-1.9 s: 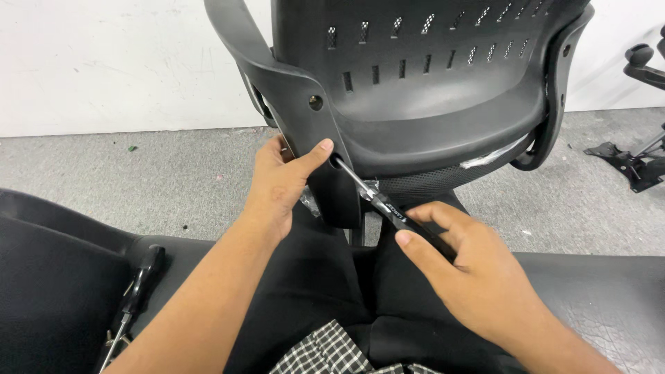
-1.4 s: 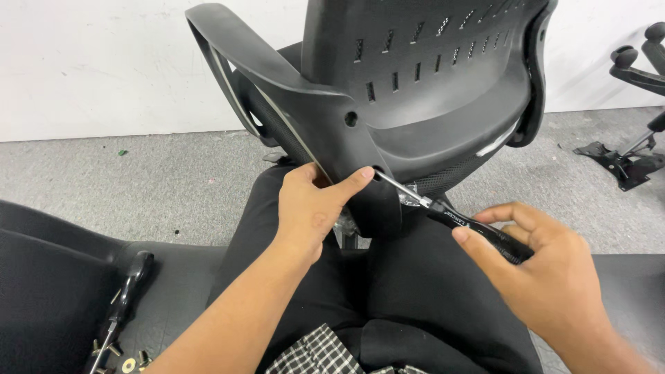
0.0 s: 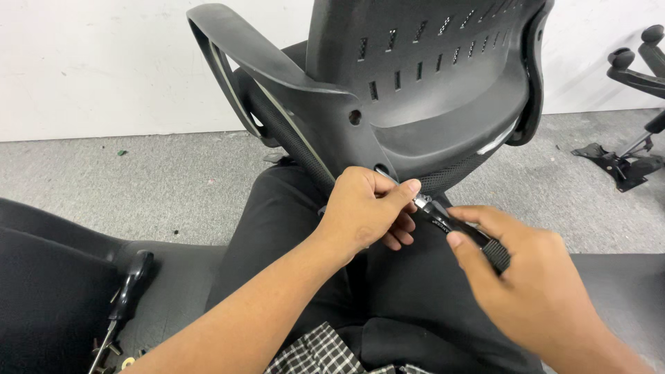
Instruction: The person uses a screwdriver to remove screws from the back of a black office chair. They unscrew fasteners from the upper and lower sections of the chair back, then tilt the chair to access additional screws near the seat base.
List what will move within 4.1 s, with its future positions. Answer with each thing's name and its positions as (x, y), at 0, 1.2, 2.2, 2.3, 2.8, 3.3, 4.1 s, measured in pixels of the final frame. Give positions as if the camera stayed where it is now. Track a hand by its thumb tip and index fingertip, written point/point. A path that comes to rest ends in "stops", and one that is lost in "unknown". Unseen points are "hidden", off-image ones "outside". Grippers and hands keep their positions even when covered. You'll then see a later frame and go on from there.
black-handled screwdriver: (447, 221) (462, 215) (461, 212) (460, 214) (461, 210) (463, 214) (458, 219)
left hand: (415, 182)/(411, 214) (403, 170)/(414, 193) (408, 176)/(414, 194) (409, 177)/(413, 197) (413, 173)/(420, 194) (421, 180)/(424, 197) (414, 182)/(417, 196)
right hand: (456, 242)/(453, 217) (495, 228)/(485, 217) (487, 249)/(478, 216) (497, 246)/(495, 219) (496, 247)/(493, 217) (490, 254)/(488, 221) (512, 233)/(488, 226)

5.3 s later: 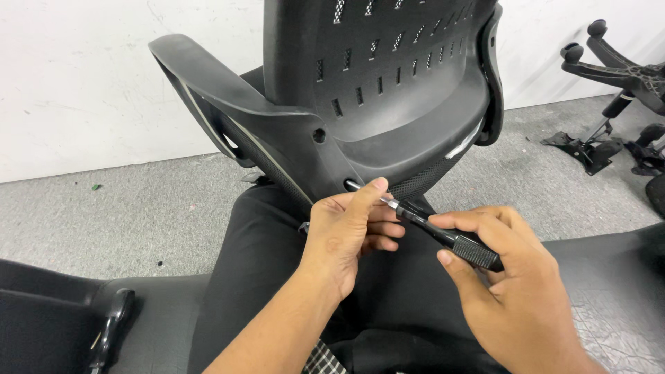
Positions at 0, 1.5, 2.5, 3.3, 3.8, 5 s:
left hand: (383, 183)/(389, 209) (389, 192)/(391, 212) (389, 188)/(391, 209) (405, 210)/(410, 201) (404, 208)/(408, 202) (374, 169)/(380, 196)
right hand: (443, 256)/(437, 218) (445, 248)/(444, 230) (448, 242)/(450, 221) (446, 247)/(449, 222) (430, 260)/(432, 219) (447, 256)/(457, 226)

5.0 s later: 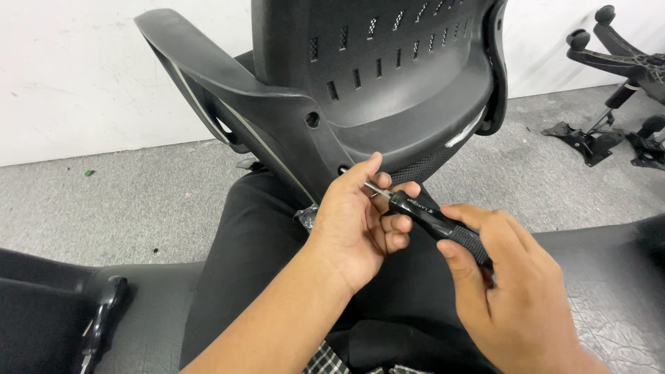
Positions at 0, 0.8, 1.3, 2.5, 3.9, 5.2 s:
black-handled screwdriver: (419, 213) (418, 212) (414, 218) (411, 217) (402, 219) (395, 223)
left hand: (372, 157)/(378, 185) (377, 132)/(380, 176) (375, 162)/(387, 183) (353, 161)/(375, 178) (353, 165)/(380, 188) (344, 167)/(372, 189)
right hand: (446, 247)/(456, 216) (435, 244)/(451, 208) (449, 237)/(432, 214) (457, 217)/(433, 213) (425, 218)/(415, 226) (418, 218)/(413, 227)

